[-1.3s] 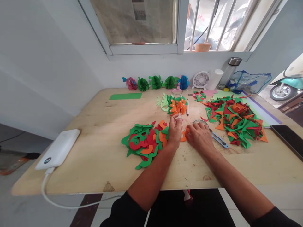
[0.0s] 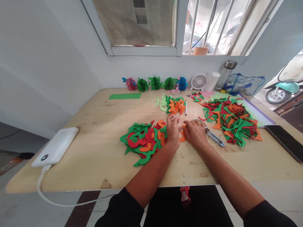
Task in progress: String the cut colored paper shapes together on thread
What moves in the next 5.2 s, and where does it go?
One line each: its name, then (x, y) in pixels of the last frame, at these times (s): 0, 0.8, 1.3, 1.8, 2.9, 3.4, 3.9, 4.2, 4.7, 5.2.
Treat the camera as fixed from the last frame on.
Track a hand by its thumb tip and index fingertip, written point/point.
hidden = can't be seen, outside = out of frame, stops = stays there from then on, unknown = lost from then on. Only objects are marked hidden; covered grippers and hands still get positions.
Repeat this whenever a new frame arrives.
orange curved paper cutout: (182, 137) (182, 140) (182, 140) (184, 141) (187, 137) (198, 130) (211, 129) (214, 125) hidden hidden
left hand: (176, 117)/(175, 116) (177, 117)/(176, 115) (175, 116)/(175, 114) (172, 114)/(175, 113) (174, 115)/(176, 114) (183, 116)/(187, 122) (191, 121)/(195, 128) (190, 120)/(194, 124) (189, 120)/(192, 122) (188, 121)/(188, 118)
right hand: (185, 128)/(183, 123) (184, 130)/(182, 125) (184, 130)/(182, 124) (185, 130)/(182, 123) (185, 129)/(183, 123) (192, 122)/(191, 116) (194, 120)/(194, 115) (196, 119)/(195, 117) (193, 120)/(191, 123) (193, 119)/(189, 125)

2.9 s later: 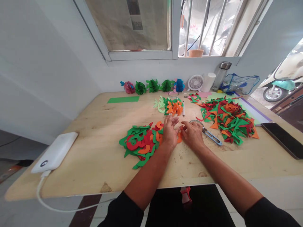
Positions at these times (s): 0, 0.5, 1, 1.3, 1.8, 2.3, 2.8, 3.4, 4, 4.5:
orange curved paper cutout: (179, 137) (183, 131) (187, 131) (186, 129) (185, 127) hidden hidden (188, 127) (188, 128) (185, 131)
left hand: (171, 116)/(173, 115) (180, 117)/(184, 123) (188, 121)/(193, 128) (187, 121)/(191, 125) (185, 120)/(189, 123) (185, 121)/(185, 119) (186, 123)/(186, 119) (188, 121)/(192, 126) (189, 122)/(191, 125) (187, 119)/(187, 124)
right hand: (184, 130)/(181, 124) (189, 123)/(189, 116) (191, 121)/(191, 115) (193, 119)/(192, 118) (190, 121)/(188, 124) (190, 120)/(186, 125) (190, 122)/(190, 127) (197, 116)/(195, 120) (191, 120)/(194, 118) (188, 123)/(190, 119)

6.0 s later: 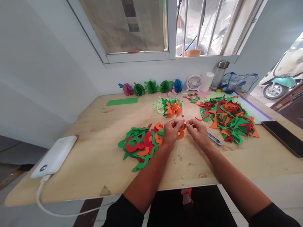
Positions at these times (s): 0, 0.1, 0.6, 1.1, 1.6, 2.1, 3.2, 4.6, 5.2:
orange curved paper cutout: (181, 133) (181, 133) (181, 133) (180, 134) (179, 135) (179, 137) (176, 140) (180, 138) (179, 138)
left hand: (184, 120)/(183, 125) (183, 120)/(183, 125) (186, 120)/(183, 127) (187, 123)/(183, 129) (185, 124)/(182, 130) (186, 126)/(182, 132) (186, 129)/(182, 134) (186, 126)/(184, 131) (186, 127)/(184, 131)
right hand: (187, 124)/(186, 127) (187, 125)/(186, 127) (187, 125)/(187, 128) (187, 127)/(187, 130) (187, 128)/(187, 131) (187, 129)/(187, 132) (186, 131)/(187, 134) (186, 128)/(187, 131) (186, 127)/(187, 131)

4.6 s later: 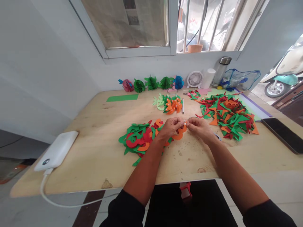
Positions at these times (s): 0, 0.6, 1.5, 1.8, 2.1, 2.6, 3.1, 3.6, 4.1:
right hand: (186, 124)/(187, 128) (186, 123)/(187, 128) (187, 126)/(188, 128) (188, 126)/(188, 128) (187, 125)/(187, 128) (187, 125)/(186, 128) (187, 124)/(187, 127) (188, 121)/(184, 122) (187, 123)/(186, 125)

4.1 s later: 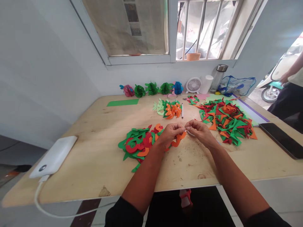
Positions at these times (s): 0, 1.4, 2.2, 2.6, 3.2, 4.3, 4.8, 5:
orange curved paper cutout: (178, 139) (186, 122) (187, 122) (186, 122) (184, 119) (188, 121) (190, 122) (185, 121)
left hand: (187, 129)/(184, 133) (187, 127)/(185, 128) (185, 128)/(186, 129) (184, 128)/(185, 129) (182, 125)/(182, 127) (190, 129)/(188, 130) (189, 128)/(188, 131) (186, 125)/(185, 128)
right hand: (186, 128)/(186, 130) (187, 125)/(187, 127) (187, 127)/(186, 129) (186, 128)/(185, 130) (189, 127)/(186, 120) (188, 124)/(190, 127) (191, 121)/(191, 127) (199, 117)/(197, 121)

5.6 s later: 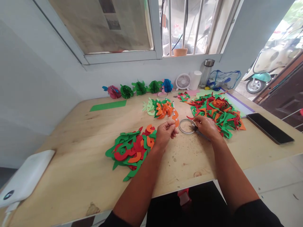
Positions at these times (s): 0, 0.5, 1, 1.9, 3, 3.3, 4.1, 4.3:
left hand: (177, 125)/(176, 124) (178, 125)/(176, 125) (177, 125)/(176, 124) (178, 125)/(176, 125) (180, 126)/(180, 127) stops
right hand: (197, 122)/(193, 122) (195, 124)/(193, 125) (194, 125)/(193, 126) (193, 122)/(194, 125) (178, 125)/(181, 127) stops

